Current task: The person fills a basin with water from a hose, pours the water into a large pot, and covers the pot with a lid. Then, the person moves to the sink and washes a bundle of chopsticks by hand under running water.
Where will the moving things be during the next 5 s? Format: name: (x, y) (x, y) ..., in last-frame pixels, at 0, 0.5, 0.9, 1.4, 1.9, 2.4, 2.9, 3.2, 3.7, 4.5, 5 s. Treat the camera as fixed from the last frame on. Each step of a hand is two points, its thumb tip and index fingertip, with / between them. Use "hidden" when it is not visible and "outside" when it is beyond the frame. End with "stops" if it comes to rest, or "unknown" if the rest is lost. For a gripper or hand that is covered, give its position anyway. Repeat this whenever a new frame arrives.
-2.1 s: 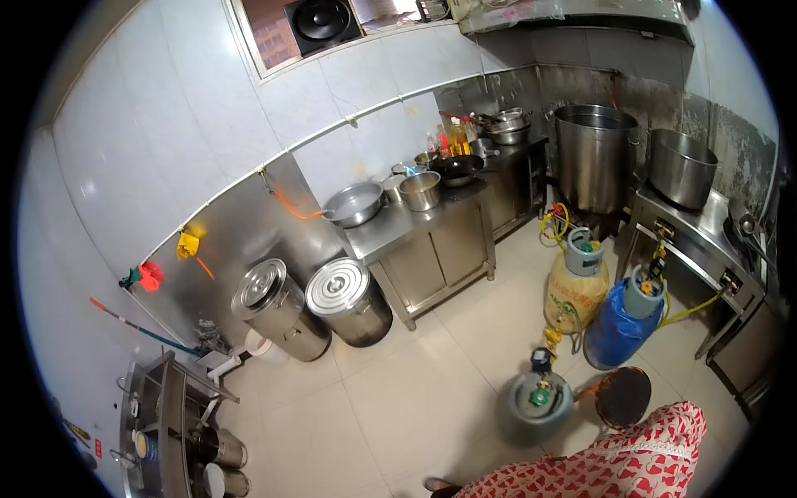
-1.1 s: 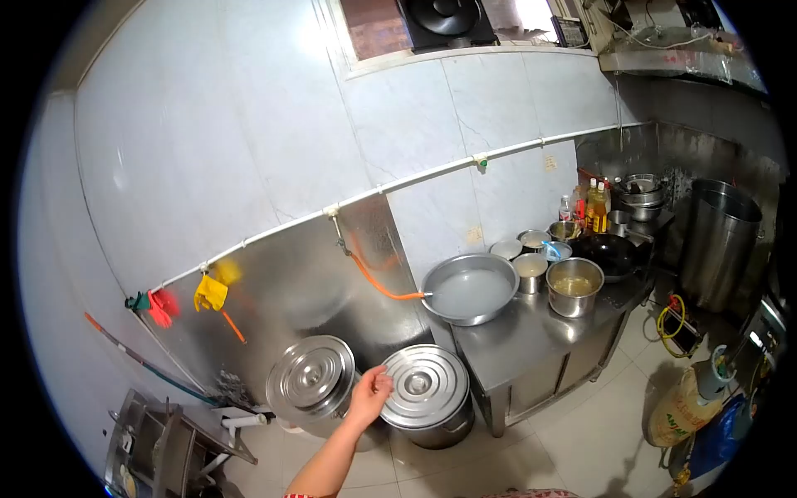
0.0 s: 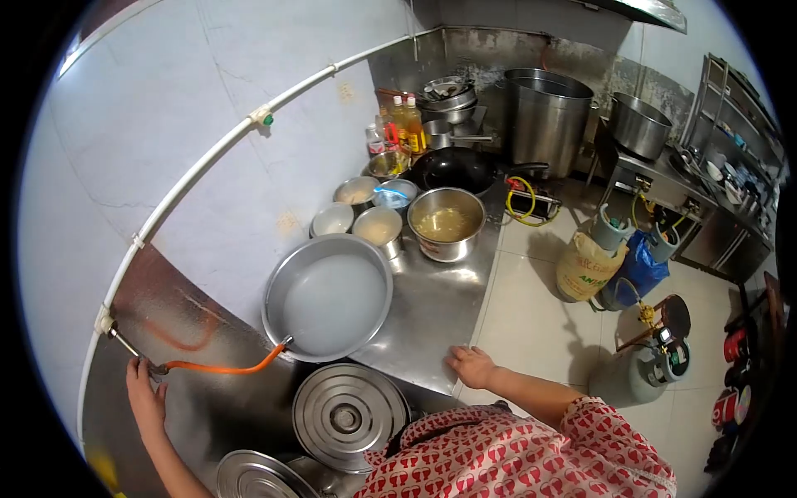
left hand: (161, 390)/(143, 361) (164, 386)/(144, 361) (162, 386)/(142, 361) (163, 386)/(143, 362) (163, 383)/(144, 361) (162, 380)/(143, 360) (156, 379)/(138, 357) (170, 373)/(142, 349) (169, 370)/(144, 357) (156, 371)/(127, 356) (157, 368)/(127, 357)

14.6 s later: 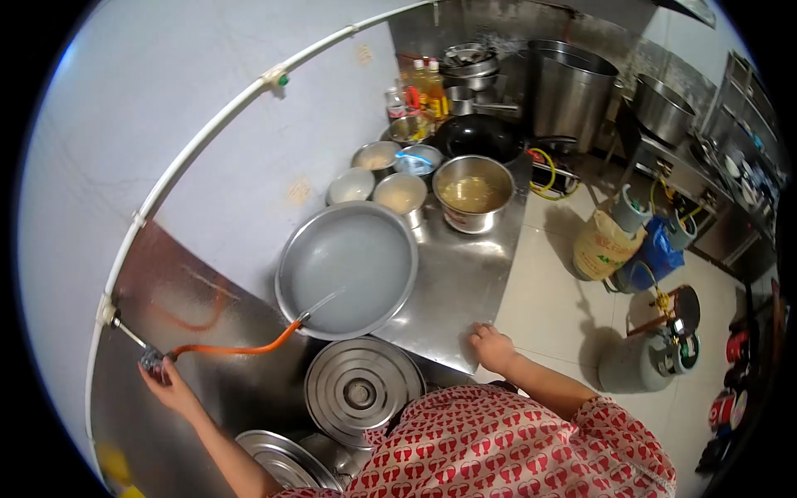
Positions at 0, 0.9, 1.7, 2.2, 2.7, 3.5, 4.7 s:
large grey metal basin: (346, 270) (346, 270) (346, 270) (346, 270) (347, 284) (346, 286) (345, 291)
metal tap handle: (152, 361) (151, 362) (151, 362) (144, 372) (139, 384) (138, 386) (137, 398)
left hand: (163, 360)/(141, 361) (164, 362)/(141, 363) (164, 362)/(141, 363) (157, 373)/(138, 376) (155, 386)/(138, 390) (154, 395)/(132, 392) (153, 407)/(134, 407)
right hand: (480, 347)/(473, 339) (480, 349)/(473, 339) (480, 347)/(472, 338) (441, 280)/(418, 262) (424, 267)/(406, 262) (425, 274)/(406, 266) (423, 279)/(405, 268)

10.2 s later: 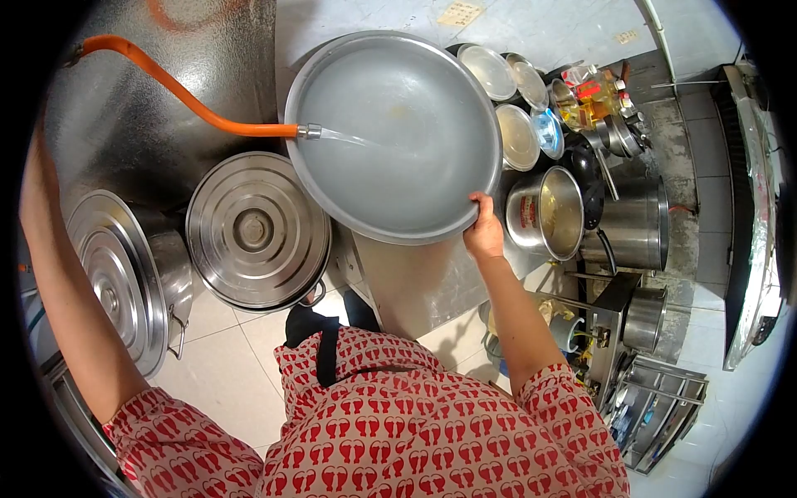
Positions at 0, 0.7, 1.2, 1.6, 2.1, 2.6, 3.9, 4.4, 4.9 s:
large grey metal basin: (394, 137) (399, 136) (407, 133) (407, 134) (417, 136) (419, 140) (438, 253) (518, 327) (584, 355)
orange hose: (187, 100) (187, 100) (187, 100) (187, 100) (183, 94) outside hidden (415, 154) hidden
right hand: (472, 219)/(475, 196) (473, 223)/(478, 198) (478, 227)/(481, 200) (477, 226)/(481, 201) (487, 236)/(494, 201) (513, 190)/(506, 181) (508, 288)/(502, 284) (547, 367)/(543, 363) (582, 395)/(579, 394)

